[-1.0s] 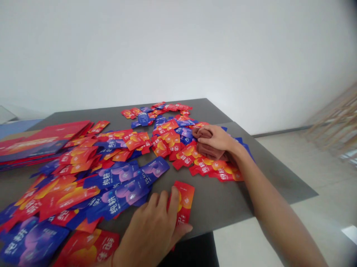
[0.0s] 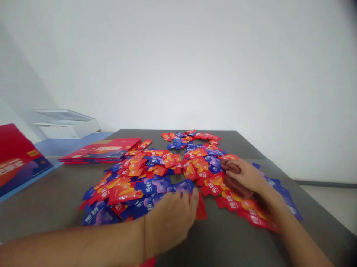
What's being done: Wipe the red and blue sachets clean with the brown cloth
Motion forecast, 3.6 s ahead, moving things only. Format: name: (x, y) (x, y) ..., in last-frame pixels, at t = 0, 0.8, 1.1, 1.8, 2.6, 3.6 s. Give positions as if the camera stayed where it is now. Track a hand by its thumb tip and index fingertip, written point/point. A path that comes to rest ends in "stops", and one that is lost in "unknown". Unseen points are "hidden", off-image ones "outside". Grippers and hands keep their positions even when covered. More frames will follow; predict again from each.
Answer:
red sachet: (200, 206) (160, 177) stops
red sachet: hidden hidden hidden hidden (178, 137) (204, 239)
left hand: (187, 216)/(196, 192) (161, 158)/(160, 152) (167, 146)/(165, 141) (176, 143)/(175, 139) (179, 136)/(177, 131) (189, 237)/(190, 230)

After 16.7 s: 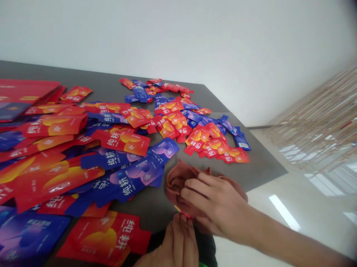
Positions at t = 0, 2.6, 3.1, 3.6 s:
brown cloth: (192, 189) (236, 129) (222, 137) (220, 136)
right hand: (188, 209)/(181, 199) (239, 123)/(235, 114) (212, 130)/(209, 130) (212, 129)/(210, 128)

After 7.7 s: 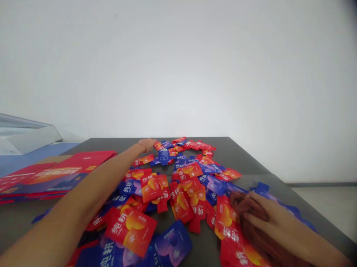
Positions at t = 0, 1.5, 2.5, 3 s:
brown cloth: (258, 226) (252, 221) (261, 223) (263, 224)
red sachet: hidden (179, 232) outside hidden
right hand: (245, 215)/(240, 211) (241, 205)/(242, 204) (247, 209)/(249, 205) (251, 212)/(253, 205)

